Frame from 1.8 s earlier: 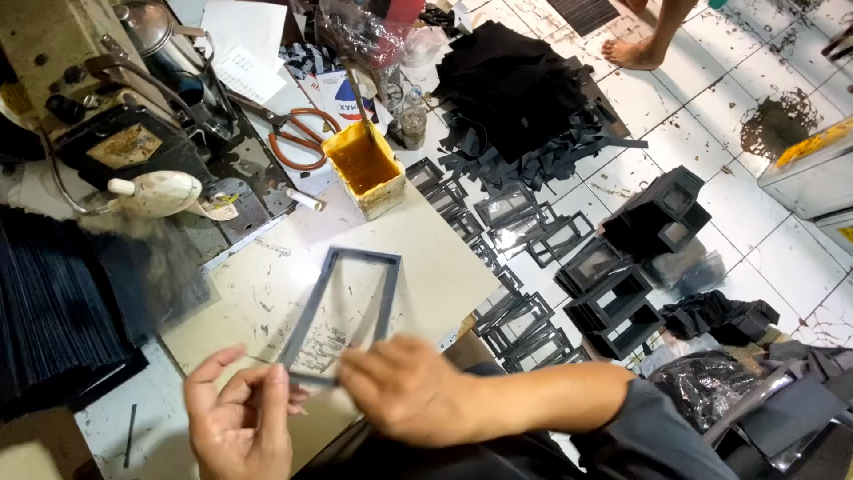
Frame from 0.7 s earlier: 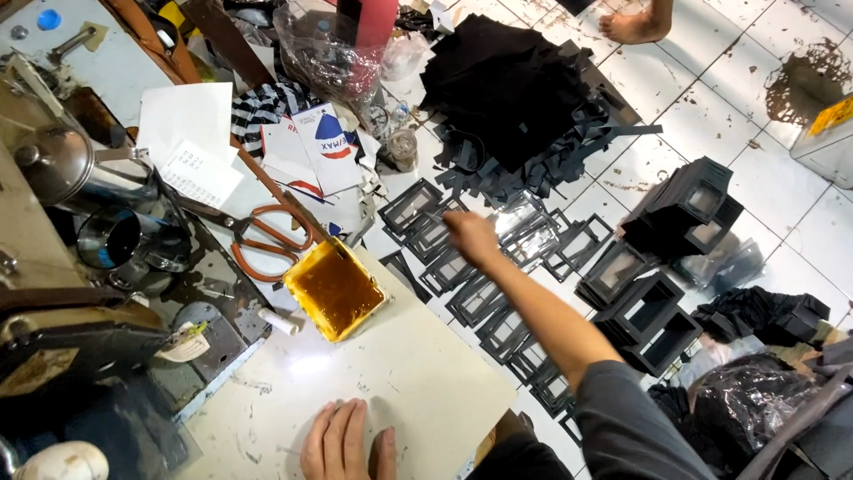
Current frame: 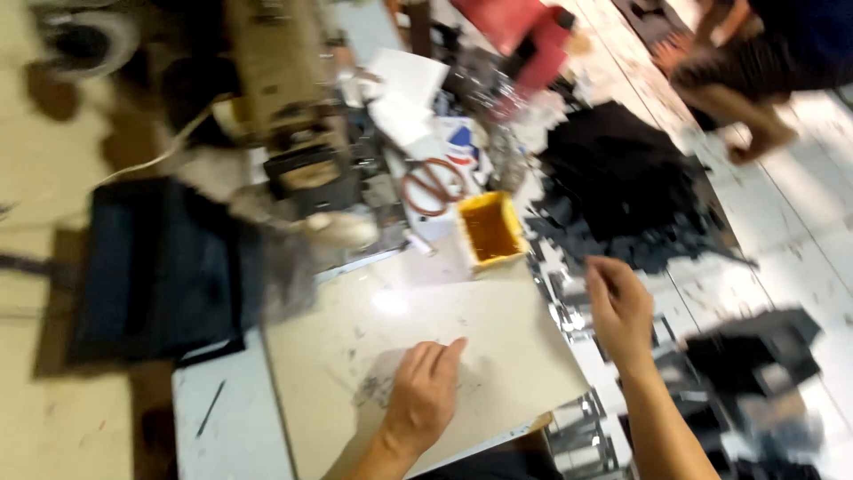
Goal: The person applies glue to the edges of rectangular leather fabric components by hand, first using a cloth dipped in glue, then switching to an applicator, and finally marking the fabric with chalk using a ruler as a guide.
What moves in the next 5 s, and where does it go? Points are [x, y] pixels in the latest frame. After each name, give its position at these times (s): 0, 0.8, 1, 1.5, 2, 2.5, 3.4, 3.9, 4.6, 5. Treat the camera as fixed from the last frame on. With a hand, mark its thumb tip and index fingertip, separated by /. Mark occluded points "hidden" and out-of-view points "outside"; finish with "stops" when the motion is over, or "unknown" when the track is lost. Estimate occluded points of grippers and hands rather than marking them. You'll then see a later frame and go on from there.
dark rectangular leather frame: hidden [145, 296] [149, 292] [2, 371] [420, 371] [420, 371] [405, 358] [401, 352] stops
small white glue applicator stick: [418, 241] [430, 273] [426, 312] [440, 315] [520, 245] [493, 225] [544, 242] [394, 298] [372, 283] [369, 292]
left hand: [452, 366]/[458, 339] [174, 361]/[154, 338] [174, 356]/[167, 338] [20, 434]/[5, 423] [375, 335]/[368, 304] [393, 375]/[378, 319] [386, 378]/[364, 307] [370, 351]/[342, 296] [366, 344]/[327, 289] [363, 345]/[319, 290]
right hand: [591, 275]/[591, 262] [434, 279]/[432, 270] [426, 321]/[425, 313] [448, 325]/[441, 306] [528, 244]/[526, 231] [495, 222]/[492, 209] [562, 220]/[542, 213] [404, 289]/[394, 282] [375, 277]/[373, 272] [373, 285]/[372, 278]

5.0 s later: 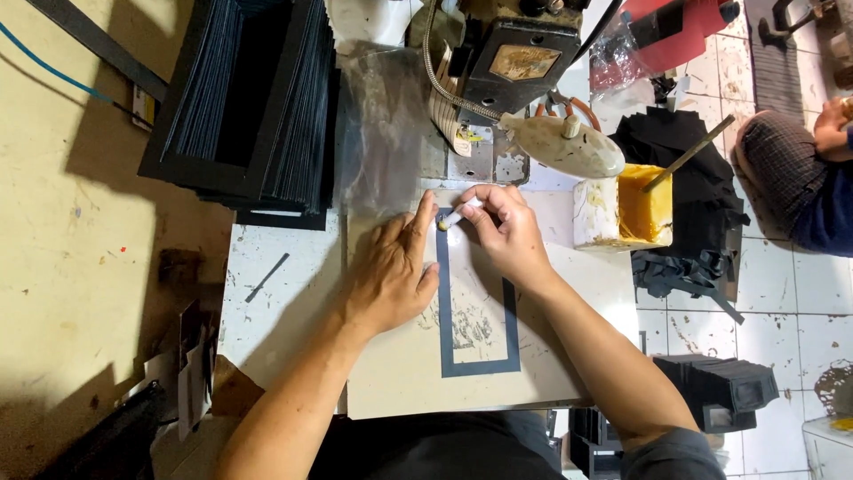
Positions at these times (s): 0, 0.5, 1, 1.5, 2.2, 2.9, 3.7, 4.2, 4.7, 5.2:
dark rectangular leather frame: [477, 292] [477, 292] [477, 292] [477, 292] [477, 287] [467, 312] [496, 296] stops
small white glue applicator stick: [458, 215] [457, 253] [461, 298] [461, 351] [691, 314] [645, 203] [545, 304] [439, 257] [437, 281] [436, 325]
left hand: [434, 268]/[423, 192] [429, 265]/[423, 193] [432, 266]/[422, 193] [432, 262]/[424, 193] [429, 256]/[442, 207] [379, 345]/[389, 309] [412, 301]/[408, 251] [416, 304]/[411, 253] stops
right hand: [465, 209]/[464, 201] [465, 249]/[465, 239] [466, 300]/[462, 291] [470, 354]/[460, 343] [722, 311]/[720, 300] [646, 200]/[650, 190] [565, 295]/[561, 278] [448, 254]/[446, 241] [447, 279]/[443, 266] [444, 330]/[436, 316]

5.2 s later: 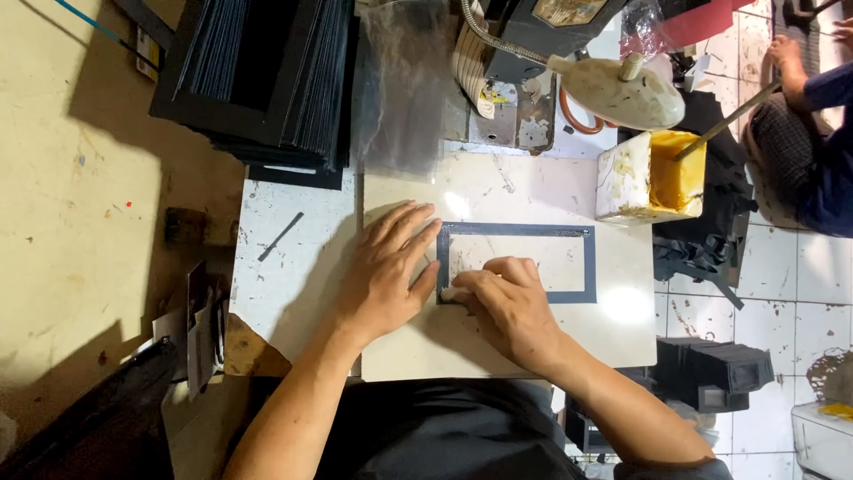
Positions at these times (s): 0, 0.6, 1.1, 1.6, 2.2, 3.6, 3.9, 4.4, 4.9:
dark rectangular leather frame: [516, 263] [507, 259] [508, 288] [495, 277] [483, 264] [483, 264] [483, 264] [485, 264] [494, 283]
small white glue applicator stick: [456, 292] [666, 164] [669, 179] [651, 230] [466, 177] [462, 304] [463, 333] [686, 225] [667, 165]
left hand: [435, 266]/[434, 224] [455, 296]/[482, 282] [465, 290]/[428, 227] [439, 240]/[435, 168] [441, 238]/[433, 161] [441, 234]/[434, 161] [443, 234]/[436, 161] [449, 255]/[455, 213] [392, 302]/[403, 290]
right hand: [463, 298]/[457, 283] [683, 162]/[691, 151] [682, 172]/[689, 159] [672, 214]/[664, 207] [477, 169]/[475, 159] [475, 307]/[466, 292] [478, 338]/[467, 319] [713, 229]/[719, 224] [682, 161]/[686, 150]

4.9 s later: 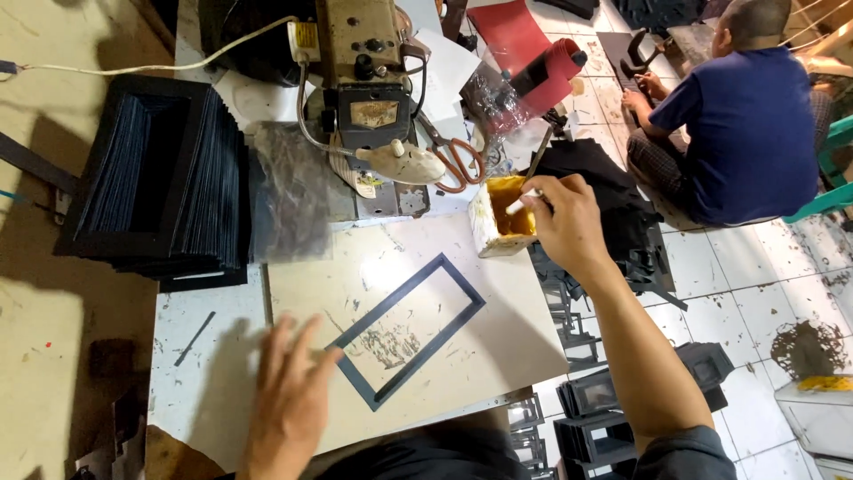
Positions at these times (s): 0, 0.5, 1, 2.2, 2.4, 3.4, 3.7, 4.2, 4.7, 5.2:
dark rectangular leather frame: [405, 332] [422, 342] [429, 332] stops
small white glue applicator stick: [522, 203] [535, 221] [360, 316] [362, 385] [404, 380] [413, 220] stops
clear plastic sheet: hidden hidden hidden hidden hidden [301, 170] [301, 170] [309, 177] [310, 182] [84, 23]
left hand: [327, 374]/[337, 362] [347, 346]/[339, 319] [348, 319]/[340, 308] [350, 319]/[338, 309] [351, 316]/[341, 306] [349, 224]/[330, 190] [350, 228]/[332, 196] [348, 227]/[338, 202] [327, 197]/[324, 204] [14, 25]/[38, 15]
right hand: [527, 198]/[527, 189] [542, 212]/[541, 205] [383, 313]/[372, 302] [385, 395]/[371, 379] [422, 383]/[411, 369] [417, 264]/[413, 239] [384, 238]/[384, 223] [361, 226]/[356, 221] [354, 212]/[361, 189] [328, 230]/[327, 217]

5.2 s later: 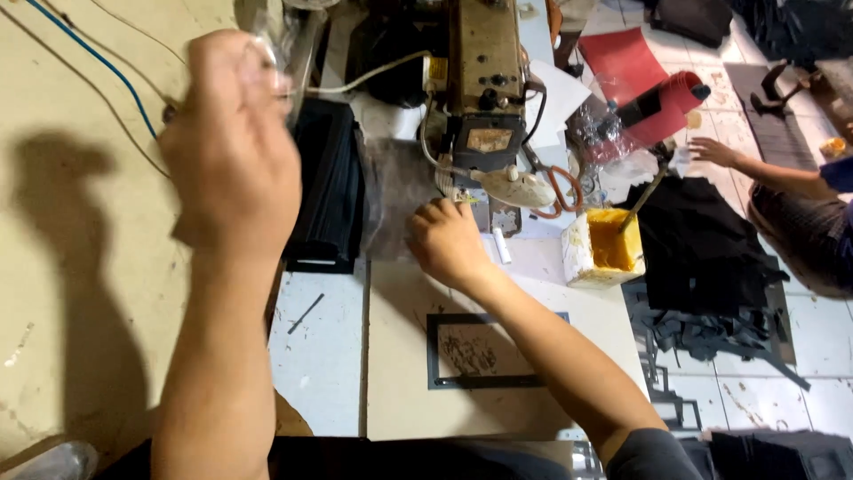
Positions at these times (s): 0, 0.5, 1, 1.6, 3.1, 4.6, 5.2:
clear plastic sheet: [273, 60] [474, 345] [491, 384] [498, 344] [495, 340] [494, 332] [494, 332]
left hand: [240, 66]/[253, 58] [386, 372]/[391, 359] [400, 387]/[409, 381] [437, 359]/[429, 376] [434, 357]/[426, 376] [485, 387]/[478, 369] [502, 398]/[496, 370]
right hand: [414, 238]/[415, 226] [570, 370]/[560, 363] [564, 400]/[553, 396] [575, 360]/[574, 357] [560, 350]/[569, 354] [511, 369]/[540, 337] [554, 366]/[587, 332]

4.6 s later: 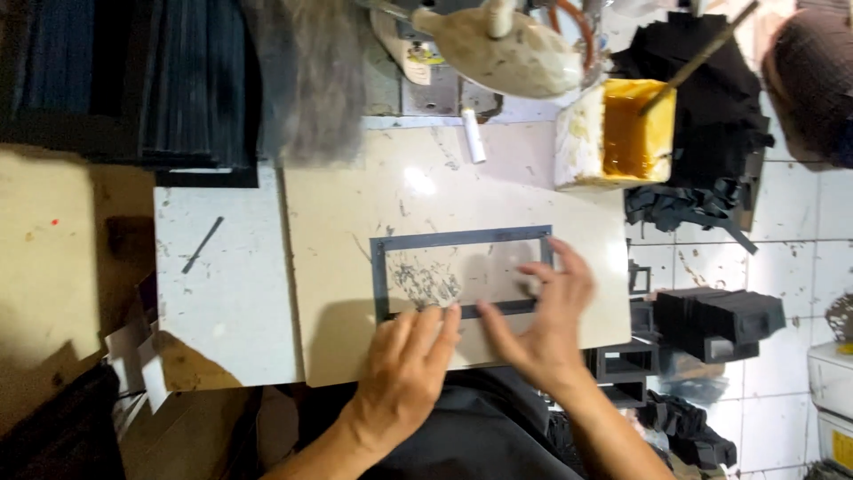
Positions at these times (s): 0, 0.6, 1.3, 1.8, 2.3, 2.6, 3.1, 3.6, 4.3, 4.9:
dark rectangular leather frame: [464, 276] [464, 276] [464, 276] [464, 276] [464, 276] [464, 276] [464, 276] [464, 276] [464, 276] [529, 297]
clear plastic sheet: [464, 276] [464, 276] [464, 276] [464, 276] [464, 276] [464, 276] [464, 276] [464, 276] [464, 276] [527, 296]
left hand: [454, 333]/[448, 311] [475, 337]/[470, 306] [406, 342]/[389, 310] [405, 286]/[394, 253] [407, 266]/[400, 233] [464, 267]/[462, 232] [531, 293]/[521, 245] [539, 302]/[527, 239] [413, 241]/[401, 197] [492, 282]/[495, 231]
right hand: [489, 302]/[529, 267] [540, 296]/[588, 261] [400, 291]/[407, 215] [405, 246]/[429, 198] [467, 231]/[493, 202] [497, 231]/[534, 207] [548, 234]/[595, 209] [550, 244]/[605, 210] [486, 256]/[503, 173] [496, 392]/[535, 324]

